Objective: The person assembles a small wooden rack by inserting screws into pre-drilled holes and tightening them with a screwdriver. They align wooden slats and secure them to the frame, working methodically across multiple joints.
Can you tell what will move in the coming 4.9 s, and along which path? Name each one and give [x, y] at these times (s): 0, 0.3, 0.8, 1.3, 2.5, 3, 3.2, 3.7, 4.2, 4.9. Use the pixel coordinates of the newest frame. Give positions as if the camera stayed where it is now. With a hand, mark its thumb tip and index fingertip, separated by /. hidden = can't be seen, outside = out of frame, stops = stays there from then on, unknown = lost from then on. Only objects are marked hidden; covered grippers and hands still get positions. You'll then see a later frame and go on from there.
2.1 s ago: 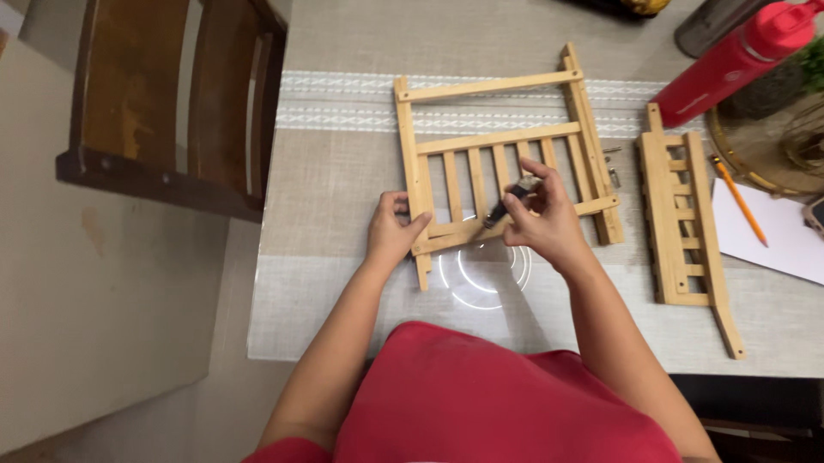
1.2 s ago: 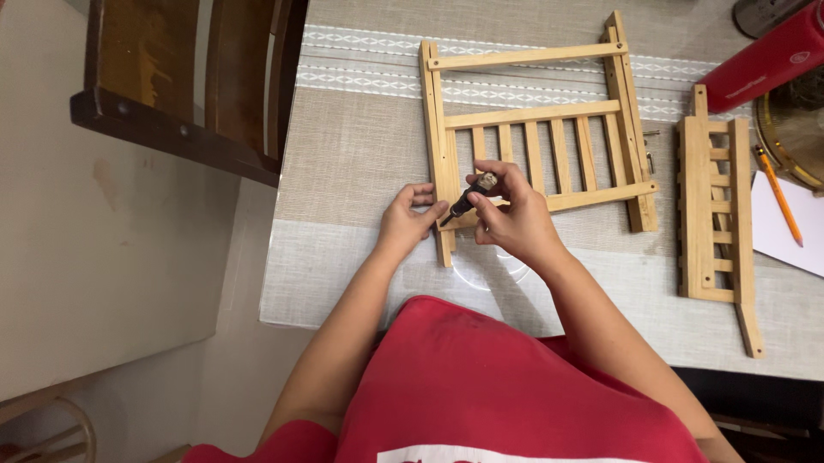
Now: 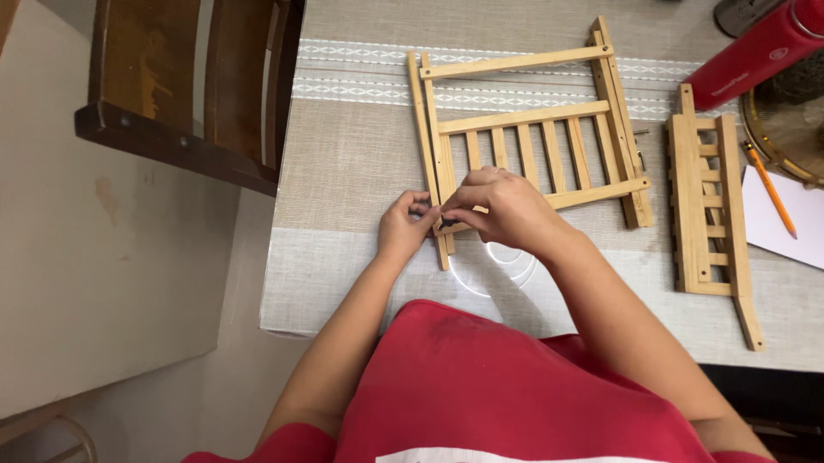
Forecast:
left hand: [439, 210]/[428, 197] [441, 211]/[429, 199] [452, 205]/[416, 169] [435, 201]/[423, 161] [458, 204]/[423, 163] [448, 207]/[424, 160] [439, 209]/[422, 162] [445, 211]/[465, 180] [443, 214]/[456, 203] [457, 216]/[473, 206]
right hand: [450, 219]/[450, 210] [446, 195]/[458, 192] [445, 198]/[460, 216] [435, 200]/[438, 216] [455, 239]/[461, 220] [432, 225]/[431, 204] [449, 232]/[436, 221] [454, 214]/[452, 193] [475, 218]/[464, 204] [460, 265]/[437, 217]

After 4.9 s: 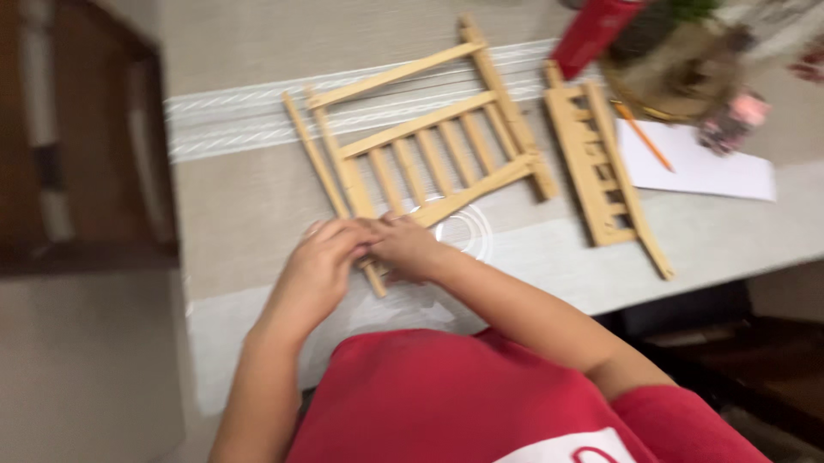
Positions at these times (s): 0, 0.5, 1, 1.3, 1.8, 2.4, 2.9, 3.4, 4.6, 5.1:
black-handled screwdriver: hidden hidden [349, 241] [355, 244] [358, 253] [347, 246] [352, 250] [356, 239] [354, 258] [361, 258]
left hand: [362, 251]/[376, 238] [358, 253]/[373, 234] [376, 237]/[341, 236] [376, 242]/[369, 222] [372, 265]/[365, 239] [380, 242]/[363, 238] [378, 266]/[356, 247] [384, 242]/[362, 226] [382, 275]/[351, 237] [378, 271]/[354, 235]
right hand: [393, 287]/[358, 246] [388, 298]/[356, 239] [383, 296]/[365, 240] [383, 296]/[372, 245] [379, 299]/[373, 249] [380, 300]/[360, 231] [380, 300]/[360, 238] [383, 251]/[366, 230] [348, 261]/[345, 253] [343, 264]/[348, 250]

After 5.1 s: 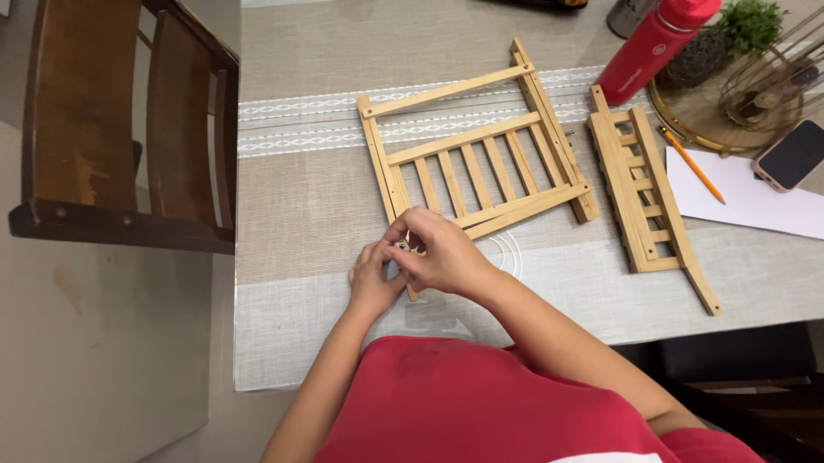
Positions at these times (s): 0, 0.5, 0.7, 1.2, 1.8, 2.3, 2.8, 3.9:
left hand: [414, 271]/[395, 234] [416, 273]/[391, 230] [414, 272]/[390, 231] [417, 272]/[390, 229] [418, 273]/[391, 229] [417, 270]/[390, 232] [405, 256]/[395, 233] [408, 261]/[400, 239]
right hand: [387, 251]/[393, 240] [406, 243]/[391, 230] [394, 241]/[389, 227] [401, 253]/[392, 231] [399, 245]/[391, 226] [406, 248]/[392, 236] [404, 242]/[399, 233] [404, 252]/[399, 239]

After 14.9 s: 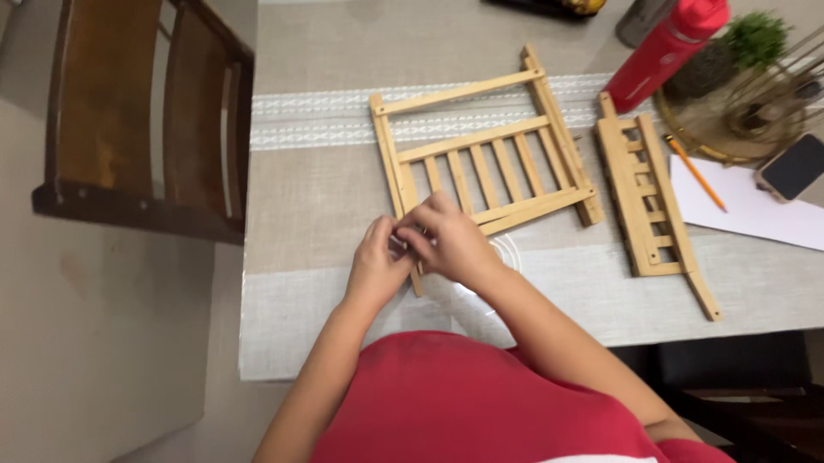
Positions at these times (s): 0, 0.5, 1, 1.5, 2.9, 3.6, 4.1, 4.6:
black-handled screwdriver: [402, 238] [406, 231] [406, 215] [392, 216] [457, 206] [529, 172] [564, 174] [567, 256]
small metal screw: hidden hidden hidden hidden [422, 237] [481, 197] [515, 195] hidden
left hand: [418, 245]/[402, 227] [414, 247]/[404, 231] [409, 228]/[401, 208] [406, 223]/[395, 203] [424, 250]/[408, 222] [446, 244]/[430, 216] [521, 202]/[519, 192] [515, 209]/[516, 180]
right hand: [405, 236]/[402, 225] [406, 244]/[405, 223] [398, 223]/[408, 207] [402, 223]/[387, 210] [466, 185]/[471, 164] [556, 148]/[565, 132] [608, 156]/[614, 141] [524, 214]/[515, 208]

